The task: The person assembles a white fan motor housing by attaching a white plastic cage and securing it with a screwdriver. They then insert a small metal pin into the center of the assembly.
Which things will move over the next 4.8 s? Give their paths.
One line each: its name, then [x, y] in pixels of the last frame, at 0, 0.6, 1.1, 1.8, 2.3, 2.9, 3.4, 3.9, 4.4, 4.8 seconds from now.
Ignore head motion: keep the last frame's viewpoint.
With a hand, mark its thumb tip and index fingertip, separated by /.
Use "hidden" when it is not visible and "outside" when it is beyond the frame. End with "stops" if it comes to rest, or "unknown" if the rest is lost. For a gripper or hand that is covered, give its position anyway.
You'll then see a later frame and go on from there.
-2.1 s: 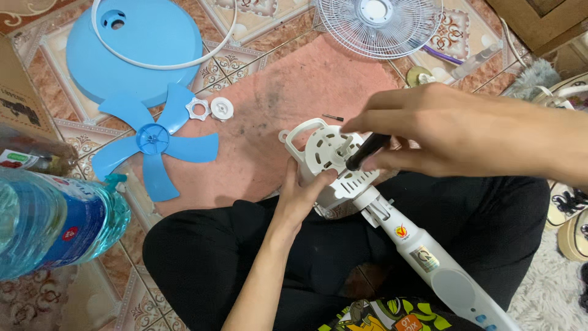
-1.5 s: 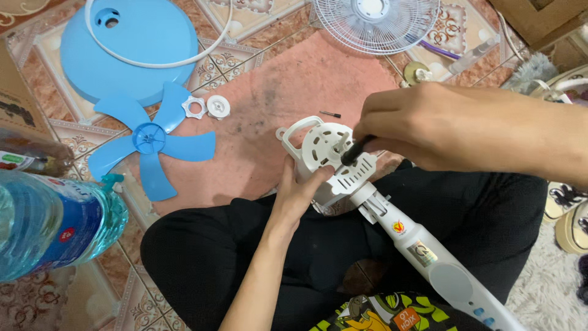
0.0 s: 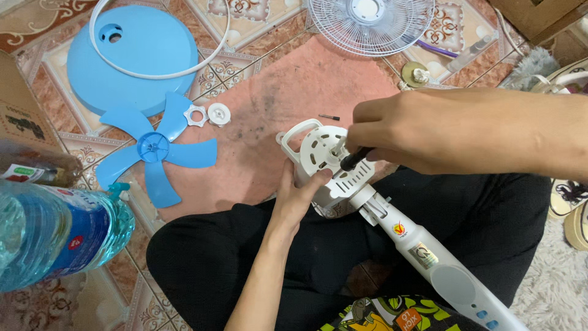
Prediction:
black-handled screwdriver: [353, 158] [345, 164] [344, 167] [349, 166] [350, 159] [357, 95] [354, 105] stops
mini metal screwdriver with black end: [329, 117] [329, 117] [329, 117] [329, 117] [329, 117] [329, 117] [333, 116] [382, 118] [364, 149] [362, 152]
left hand: [326, 176]/[309, 153] [326, 177]/[308, 153] [326, 176]/[311, 154] [328, 176]/[315, 156] [337, 179]/[305, 154] [338, 186]/[312, 146] [338, 174]/[318, 139] [328, 177]/[316, 143] [326, 180]/[312, 146] [328, 181]/[314, 152]
right hand: [378, 162]/[376, 155] [369, 179]/[351, 163] [379, 160]/[379, 165] [361, 188]/[360, 164] [342, 171]/[377, 173] [355, 106]/[359, 97] [336, 127]/[339, 123] [401, 121]/[393, 118] [383, 161]/[372, 152] [377, 167]/[381, 160]

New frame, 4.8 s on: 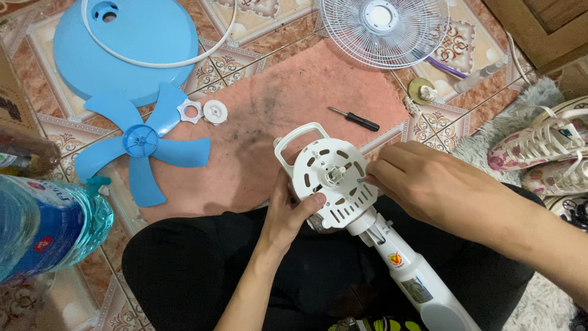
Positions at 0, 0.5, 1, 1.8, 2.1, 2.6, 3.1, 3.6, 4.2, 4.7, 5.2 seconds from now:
right hand: [375, 193]/[380, 186] [364, 198]/[357, 175] [397, 191]/[379, 188] [395, 193]/[367, 182] [387, 193]/[398, 192] [377, 194]/[395, 195] [371, 195]/[395, 195] [371, 199]/[393, 199] [387, 197]/[359, 188] [381, 191]/[365, 184] [365, 201]/[394, 186]

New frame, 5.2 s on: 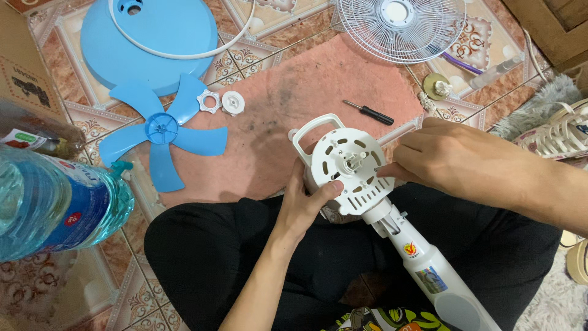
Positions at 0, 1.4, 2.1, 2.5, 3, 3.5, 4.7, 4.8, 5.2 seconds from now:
white fan motor housing with stand column: [347, 165] [347, 173] [348, 167] [348, 167] [350, 166] [351, 168] [347, 178] stops
mini metal screwdriver with black end: hidden [406, 182] hidden hidden hidden hidden [446, 194] [448, 202] [443, 217]
small metal screw: hidden hidden hidden hidden hidden hidden [423, 171] [426, 176] [421, 193]
left hand: [338, 188]/[324, 151] [337, 196]/[323, 144] [338, 190]/[326, 146] [338, 191]/[326, 145] [341, 190]/[328, 152] [341, 190]/[330, 147] [336, 202]/[323, 144] stops
right hand: [384, 185]/[414, 171] [382, 193]/[383, 179] [384, 177]/[391, 178] [387, 186]/[389, 177] [396, 179]/[386, 175] [406, 180]/[391, 178] [434, 174]/[430, 172] [436, 179]/[432, 180] [432, 200]/[425, 199]

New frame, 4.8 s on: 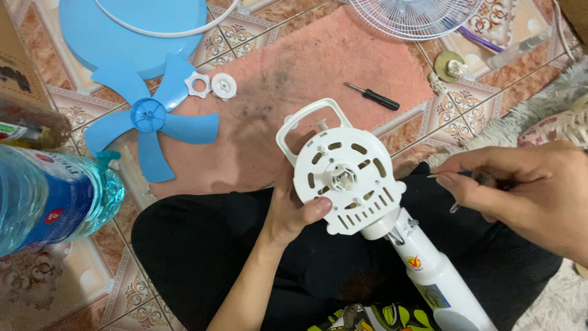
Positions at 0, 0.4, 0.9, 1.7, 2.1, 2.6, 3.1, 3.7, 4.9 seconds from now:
white fan motor housing with stand column: [344, 177] [342, 179] [339, 177] [343, 179] [346, 181] [348, 179] [350, 179] [350, 177] [354, 158]
mini metal screwdriver with black end: [456, 206] [449, 219] [437, 224] hidden hidden hidden hidden hidden [398, 158]
small metal screw: [432, 176] [426, 192] [418, 193] [403, 194] [399, 191] [392, 184] [388, 182] hidden hidden
left hand: [330, 206]/[316, 139] [328, 206]/[313, 139] [327, 205]/[308, 138] [329, 224]/[304, 138] [330, 231]/[305, 139] [333, 230]/[309, 137] [336, 228]/[310, 138] [337, 226]/[310, 137] [341, 184]/[320, 134]
right hand: [444, 181]/[438, 181] [437, 201]/[430, 199] [426, 201]/[420, 194] [418, 208]/[416, 196] [418, 207]/[415, 194] [409, 201]/[406, 189] [401, 194]/[407, 188] [396, 200]/[395, 179] [408, 169]/[406, 156]

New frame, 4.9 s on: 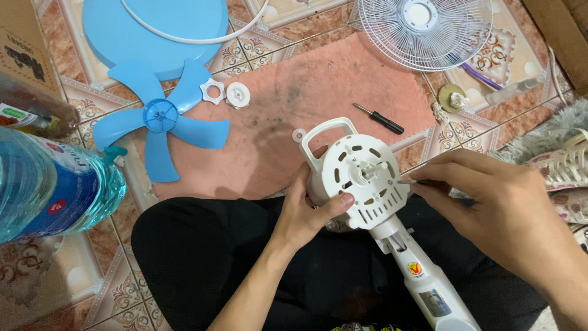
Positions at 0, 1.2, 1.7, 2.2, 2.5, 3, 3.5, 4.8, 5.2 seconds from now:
mini metal screwdriver with black end: [407, 182] [392, 181] [392, 182] [392, 182] [392, 182] [391, 184] hidden [393, 186] [393, 182]
left hand: [349, 202]/[329, 152] [350, 204]/[328, 153] [347, 204]/[328, 152] [347, 204]/[334, 162] [349, 202]/[336, 161] [348, 205]/[335, 165] [349, 205]/[335, 168] [351, 206]/[330, 157] [352, 206]/[336, 160]
right hand: [416, 193]/[415, 181] [394, 186]/[435, 189] [433, 203]/[399, 181] [390, 196]/[424, 197] [442, 206]/[396, 183] [415, 183]/[420, 193] [396, 197]/[413, 189] [405, 186]/[415, 218] [436, 190]/[418, 197]

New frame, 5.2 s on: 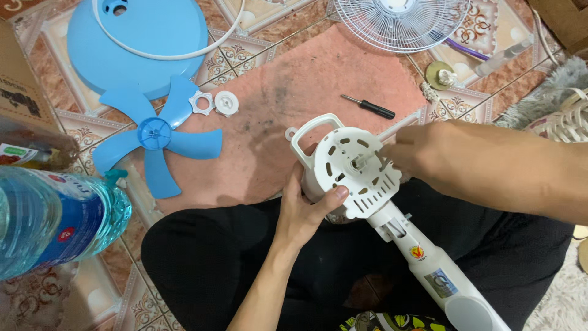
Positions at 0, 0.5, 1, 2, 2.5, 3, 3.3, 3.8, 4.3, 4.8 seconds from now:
white fan motor housing with stand column: [351, 168] [352, 167] [351, 168] [350, 173] [352, 172] [352, 172] [352, 172] [355, 181] [357, 184] [354, 169]
mini metal screwdriver with black end: [384, 165] [383, 168] [383, 169] [364, 150] [347, 157] hidden hidden hidden [352, 173] [352, 152]
left hand: [344, 195]/[325, 152] [345, 195]/[325, 150] [344, 195]/[322, 150] [339, 202]/[319, 150] [342, 201]/[324, 149] [345, 201]/[322, 151] [347, 199]/[325, 151] [341, 213]/[318, 151] [344, 219]/[318, 152] [349, 201]/[318, 152]
right hand: [426, 168]/[410, 177] [406, 160]/[423, 175] [408, 164]/[426, 182] [377, 152]/[372, 141] [355, 163]/[372, 157] [347, 161]/[386, 163] [356, 153]/[376, 158] [358, 163]/[383, 175] [361, 175]/[369, 154] [357, 154]/[409, 163]

